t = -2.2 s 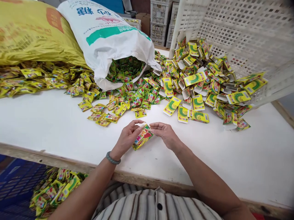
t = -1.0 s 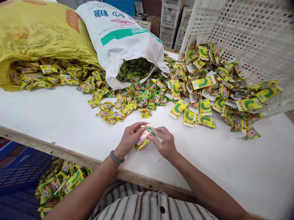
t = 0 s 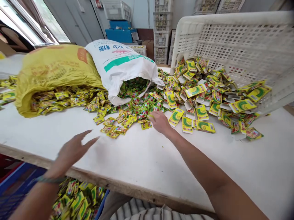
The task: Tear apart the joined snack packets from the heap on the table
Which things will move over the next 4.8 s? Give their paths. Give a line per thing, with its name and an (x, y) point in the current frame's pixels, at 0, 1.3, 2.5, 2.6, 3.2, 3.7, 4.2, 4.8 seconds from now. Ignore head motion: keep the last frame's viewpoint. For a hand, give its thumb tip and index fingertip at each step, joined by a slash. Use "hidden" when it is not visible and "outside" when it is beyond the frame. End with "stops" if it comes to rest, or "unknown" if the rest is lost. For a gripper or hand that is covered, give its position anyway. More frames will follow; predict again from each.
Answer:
small yellow-green snack box: (176, 117) (176, 117) (176, 117) (176, 117) (173, 130) (168, 134) (163, 145) (165, 149)
green and yellow snack packets: hidden (166, 142) (168, 136) (174, 132) (179, 133) (179, 132) (176, 133) (176, 138)
left hand: (107, 132)/(101, 126) (159, 141)/(155, 137) (164, 134)/(161, 125) (164, 139)/(163, 129) (162, 135)/(161, 131) (161, 136)/(166, 133) (169, 139)/(167, 138) (172, 142)/(169, 145)
right hand: (149, 117)/(148, 114) (167, 141)/(170, 140) (166, 135)/(167, 134) (172, 131)/(173, 130) (176, 133)/(176, 129) (176, 130)/(176, 130) (177, 132)/(177, 133) (174, 138)/(173, 137)

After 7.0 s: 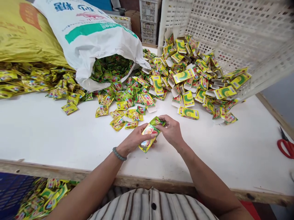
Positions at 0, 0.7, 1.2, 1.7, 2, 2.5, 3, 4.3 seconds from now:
small yellow-green snack box: (148, 138) (148, 138) (148, 136) (145, 129) (145, 134) (145, 131) (144, 134) (146, 134)
left hand: (158, 135)/(156, 131) (156, 136)/(156, 130) (157, 134)/(156, 129) (151, 125)/(142, 116) (152, 127)/(147, 121) (148, 123)/(144, 117) (148, 125)/(143, 120) (148, 124)/(143, 121)
right hand: (156, 125)/(156, 120) (155, 124)/(157, 124) (156, 125)/(153, 123) (154, 123)/(152, 119) (151, 126)/(152, 122) (151, 126)/(151, 120) (147, 130)/(147, 121) (154, 124)/(151, 121)

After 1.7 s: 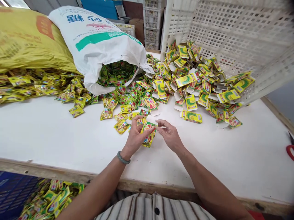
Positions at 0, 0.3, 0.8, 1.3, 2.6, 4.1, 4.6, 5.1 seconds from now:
left hand: (154, 129)/(145, 119) (155, 131)/(150, 124) (151, 126)/(147, 121) (151, 128)/(146, 123) (151, 128)/(146, 125) unknown
right hand: (157, 127)/(155, 123) (154, 129)/(155, 126) (154, 129)/(154, 124) (150, 134)/(150, 124) (157, 127)/(154, 125) (124, 107)/(126, 101) (148, 125)/(146, 116) (153, 133)/(152, 128)

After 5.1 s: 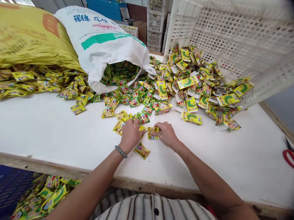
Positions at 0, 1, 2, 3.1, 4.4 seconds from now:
small yellow-green snack box: (192, 119) (192, 119) (192, 119) (182, 117) (149, 121)
green and yellow snack packets: (153, 133) (167, 125) (160, 130) (185, 122) (156, 130)
left hand: (145, 128)/(141, 125) (154, 126)/(153, 125) (161, 134)/(157, 129) (160, 125)/(155, 126) (153, 122)/(150, 123)
right hand: (153, 133)/(153, 128) (167, 122)/(172, 126) (158, 129)/(158, 127) (181, 118)/(183, 117) (153, 132)/(153, 128)

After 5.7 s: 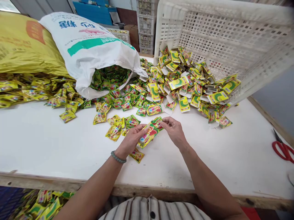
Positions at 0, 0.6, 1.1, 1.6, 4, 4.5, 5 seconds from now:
large white plastic crate: (221, 49) (221, 49) (221, 49) (221, 49) (226, 51) (228, 50) (216, 48)
left hand: (151, 129)/(152, 128) (155, 136)/(154, 130) (151, 130)/(150, 127) (151, 128)/(147, 120) unknown
right hand: (159, 122)/(160, 123) (155, 127)/(153, 130) (153, 128)/(155, 117) (152, 127)/(149, 126) (238, 96)/(231, 103) (196, 105)/(205, 106) (157, 110)/(159, 107)

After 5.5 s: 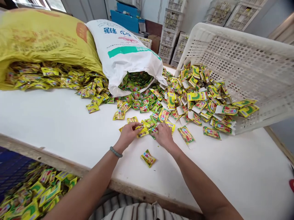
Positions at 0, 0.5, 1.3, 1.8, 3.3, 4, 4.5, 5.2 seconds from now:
small yellow-green snack box: (170, 126) (170, 126) (170, 126) (167, 133) (161, 142) stops
green and yellow snack packets: (152, 130) (161, 141) (183, 137) (185, 136) (185, 132) (182, 132) (179, 131) (178, 134)
left hand: (144, 129)/(142, 126) (156, 138)/(152, 134) (171, 134)/(166, 129) (165, 132)/(163, 128) (171, 144)/(171, 132) (171, 146)/(170, 136) (172, 143)/(170, 135) (170, 142)/(170, 136)
right hand: (152, 132)/(155, 130) (157, 140)/(157, 133) (170, 133)/(168, 132) (174, 131)/(175, 132) (172, 131)/(176, 130) (171, 134)/(176, 135) (172, 131)/(173, 132) (171, 132)/(172, 133)

